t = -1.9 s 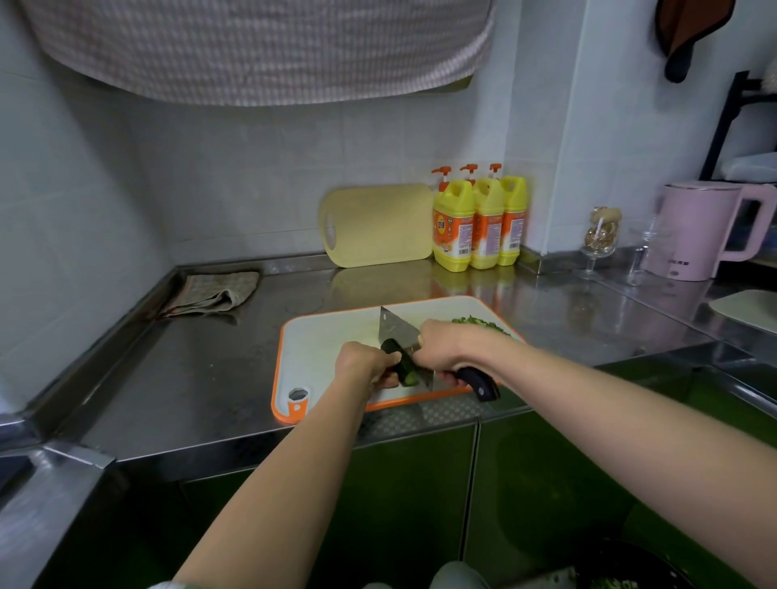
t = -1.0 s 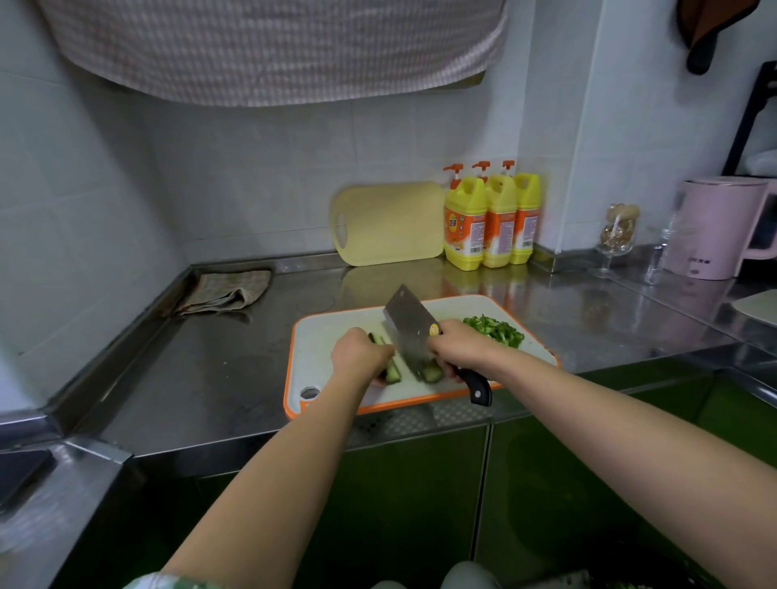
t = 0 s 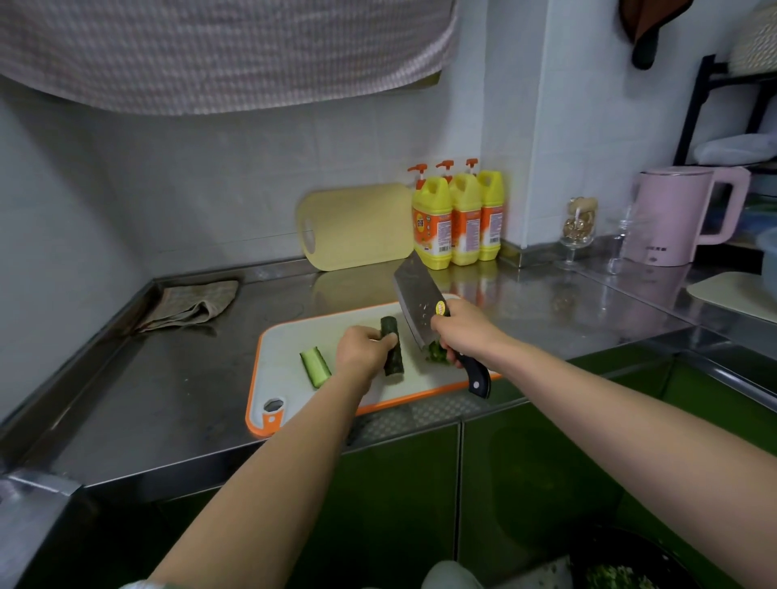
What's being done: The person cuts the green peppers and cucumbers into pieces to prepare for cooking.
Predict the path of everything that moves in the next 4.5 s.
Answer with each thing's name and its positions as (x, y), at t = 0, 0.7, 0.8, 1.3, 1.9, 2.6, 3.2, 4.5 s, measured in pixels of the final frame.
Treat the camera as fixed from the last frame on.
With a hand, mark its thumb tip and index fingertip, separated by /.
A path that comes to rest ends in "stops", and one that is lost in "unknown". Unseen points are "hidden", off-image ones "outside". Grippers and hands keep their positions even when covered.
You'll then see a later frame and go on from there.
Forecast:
cleaver with black handle: (424, 305) (404, 341) (406, 340) (405, 342) (392, 339) (400, 330) (394, 336) (383, 331)
cucumber half: (391, 346) (386, 370) (387, 370) (389, 369) (389, 367) (383, 359) stops
left hand: (394, 337)/(385, 355) (386, 383)/(374, 357) (394, 381)/(378, 359) (403, 380)/(383, 369) (400, 379)/(383, 372) (397, 372)/(378, 352) (399, 373)/(379, 356) (393, 379)/(383, 367)
right hand: (439, 319)/(429, 325) (428, 351)/(422, 362) (429, 350)/(423, 364) (427, 343)/(427, 356) (414, 365)/(416, 375) (423, 337)/(420, 350) (417, 337)/(418, 351) (404, 354)/(402, 364)

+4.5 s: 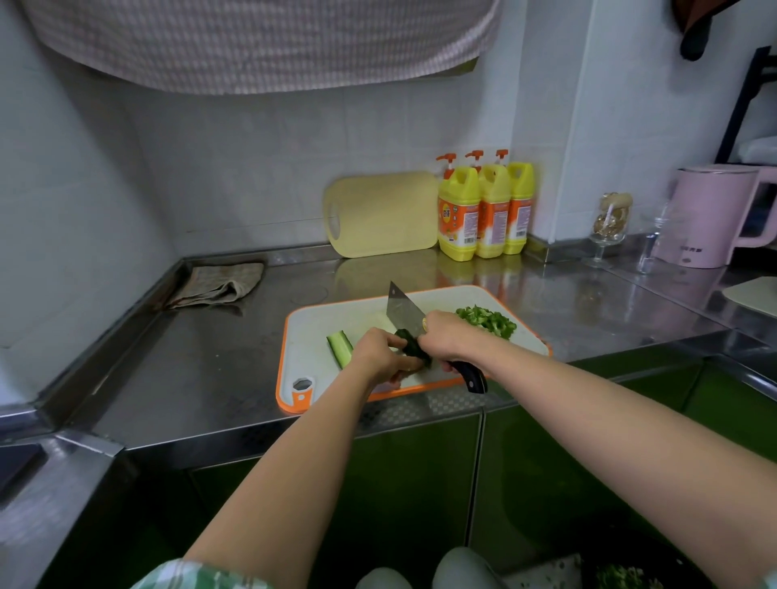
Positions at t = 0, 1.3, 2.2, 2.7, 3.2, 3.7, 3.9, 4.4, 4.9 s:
cleaver with black handle: (412, 317) (413, 323) (423, 309) (423, 325) (420, 325) (418, 325) (415, 323) (431, 289) (460, 287)
left hand: (419, 365)/(409, 353) (414, 364)/(404, 347) (428, 355)/(404, 345) (420, 352)/(410, 358) (424, 356)/(410, 353) (425, 359)/(411, 353) (424, 358)/(410, 354) (419, 354)/(409, 346) (413, 345)/(424, 331)
right hand: (432, 341)/(429, 351) (435, 334)/(439, 352) (446, 321)/(443, 329) (449, 337)/(450, 349) (446, 335)/(447, 347) (441, 340)/(445, 354) (434, 340)/(437, 350) (444, 307)/(445, 315) (472, 308)/(470, 309)

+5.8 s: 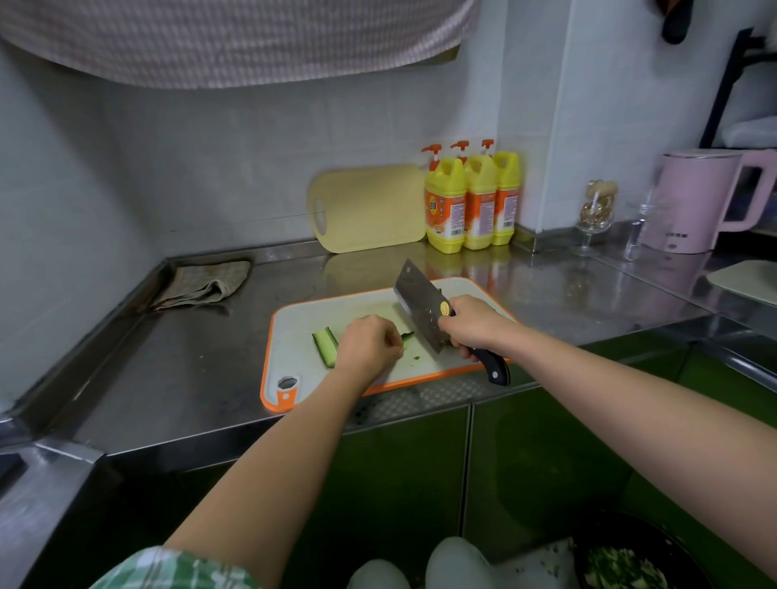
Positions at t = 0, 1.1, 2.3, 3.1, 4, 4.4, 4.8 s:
cleaver with black handle: (427, 305) (416, 302) (402, 315) (397, 314) (396, 317) (395, 317) (389, 324)
cucumber half: (403, 338) (397, 347) (391, 350) (388, 351) (381, 352) stops
left hand: (397, 347)/(397, 342) (394, 346)/(391, 336) (388, 347)/(384, 338) (378, 345)/(373, 342) stops
right hand: (447, 319)/(444, 326) (434, 316)/(436, 323) (422, 331)/(422, 334) (420, 328)/(419, 334) (425, 326)/(423, 337) (416, 331)/(415, 340) (416, 335)/(419, 344)

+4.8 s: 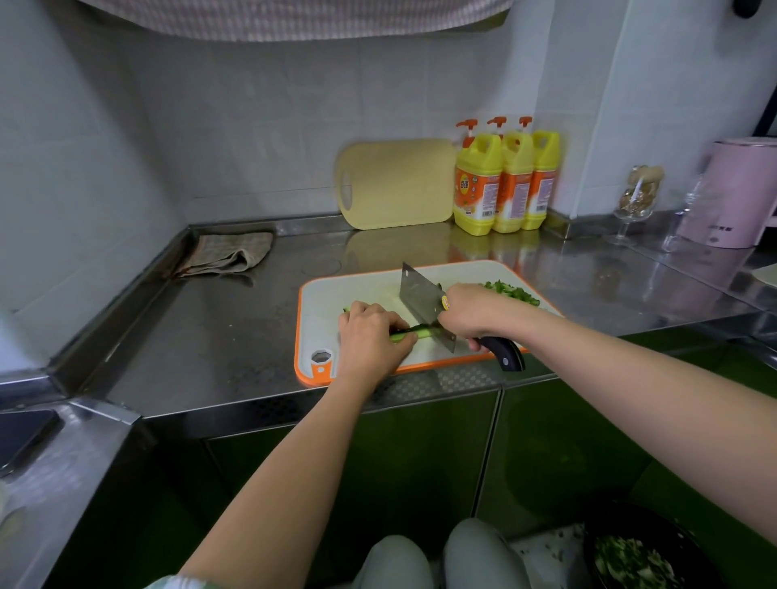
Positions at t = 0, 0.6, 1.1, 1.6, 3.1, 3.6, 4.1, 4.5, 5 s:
cleaver with black handle: (429, 302) (427, 300) (427, 296) (436, 298) (429, 300) (424, 295) (421, 280) (417, 297) (416, 294)
right hand: (457, 315)/(461, 325) (458, 312)/(455, 322) (449, 313)/(449, 320) (470, 311)/(469, 320) (456, 316)/(458, 325) (452, 307)/(454, 317) (442, 299)/(441, 308) (443, 312)/(444, 319) (441, 306)/(445, 318)

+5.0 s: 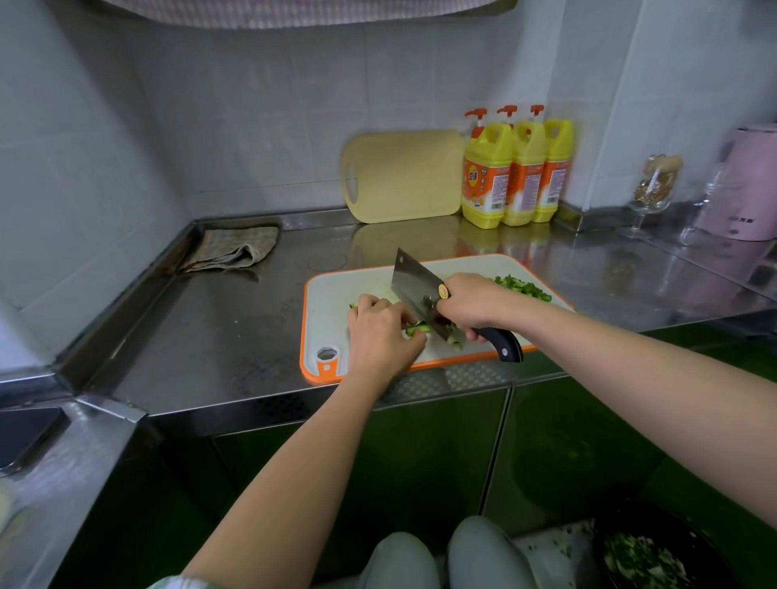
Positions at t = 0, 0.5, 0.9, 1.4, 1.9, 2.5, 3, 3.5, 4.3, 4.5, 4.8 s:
cleaver with black handle: (424, 290) (423, 279) (416, 293) (416, 294) (412, 287) (413, 282) (408, 293) (424, 286) (461, 284) (449, 294) (471, 299)
cucumber half: (418, 329) (415, 329) (416, 330) (411, 330) (412, 331) (418, 330) (427, 333) (448, 335) (480, 324) (473, 329) (498, 331)
left hand: (416, 327)/(413, 322) (416, 327)/(407, 319) (412, 327)/(406, 326) (408, 327)/(401, 325) (407, 326)/(404, 327) (401, 323)/(404, 326) (403, 321)/(405, 325) (388, 310)/(391, 302) (411, 312)/(412, 308) (405, 309)/(405, 305) (417, 311)/(415, 313)
right hand: (450, 303)/(454, 315) (442, 296)/(444, 306) (441, 311)/(442, 320) (441, 307)/(444, 319) (435, 302)/(436, 311) (435, 300)/(433, 311) (430, 307)/(431, 315) (449, 298)/(447, 306) (482, 298)/(480, 305) (477, 302)/(479, 307) (495, 310)/(498, 316)

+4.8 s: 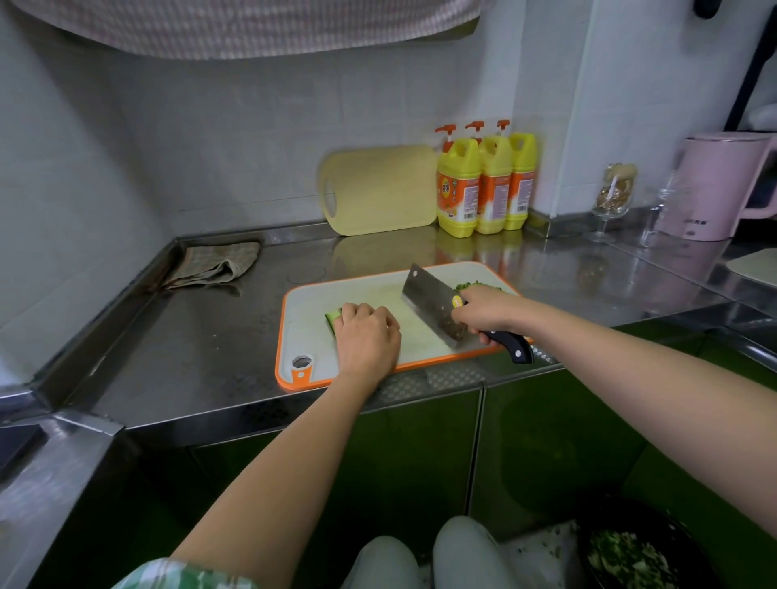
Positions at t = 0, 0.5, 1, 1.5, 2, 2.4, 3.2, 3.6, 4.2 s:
cleaver with black handle: (437, 304) (432, 274) (375, 305) (349, 313) (371, 299) (425, 247) (439, 255) (435, 259) (440, 261)
cucumber half: (463, 333) (455, 326) (455, 326) (432, 309) stops
left hand: (388, 317)/(387, 320) (398, 291)/(404, 302) (365, 305)/(378, 308) (330, 298)/(343, 316) (352, 291)/(363, 303) (374, 295)/(385, 281) (386, 296)/(381, 292) (381, 300)/(375, 294) (387, 287)/(382, 289)
right hand: (460, 314)/(462, 319) (439, 287)/(446, 297) (413, 282)/(395, 270) (368, 300)/(363, 285) (363, 312)/(371, 291) (443, 270)/(438, 270) (452, 275)/(452, 277) (449, 279)/(451, 283) (454, 281)/(455, 285)

